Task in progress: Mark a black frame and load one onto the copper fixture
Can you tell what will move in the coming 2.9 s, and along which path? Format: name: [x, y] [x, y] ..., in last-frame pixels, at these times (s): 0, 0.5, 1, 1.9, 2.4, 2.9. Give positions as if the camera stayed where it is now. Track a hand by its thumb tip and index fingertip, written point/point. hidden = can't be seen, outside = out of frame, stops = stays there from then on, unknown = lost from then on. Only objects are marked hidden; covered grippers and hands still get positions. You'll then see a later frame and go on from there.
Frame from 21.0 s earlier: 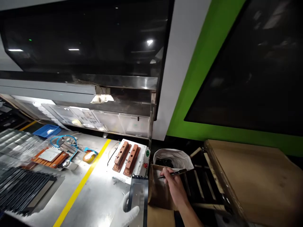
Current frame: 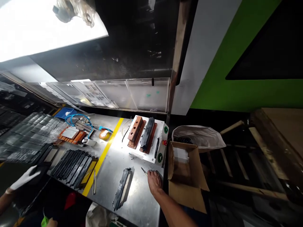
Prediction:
black plastic frame: [148, 134] [148, 134] [148, 134] [148, 128] stops
small trimming knife: [146, 173] [159, 169] hidden hidden hidden hidden
right hand: [150, 178]/[147, 174] [163, 177]/[158, 172] unknown

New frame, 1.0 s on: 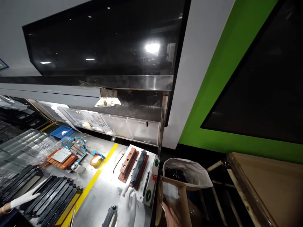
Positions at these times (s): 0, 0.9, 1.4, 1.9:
black plastic frame: [138, 168] [140, 162] stops
left hand: [135, 192]/[133, 186] [140, 168]/[140, 162] unknown

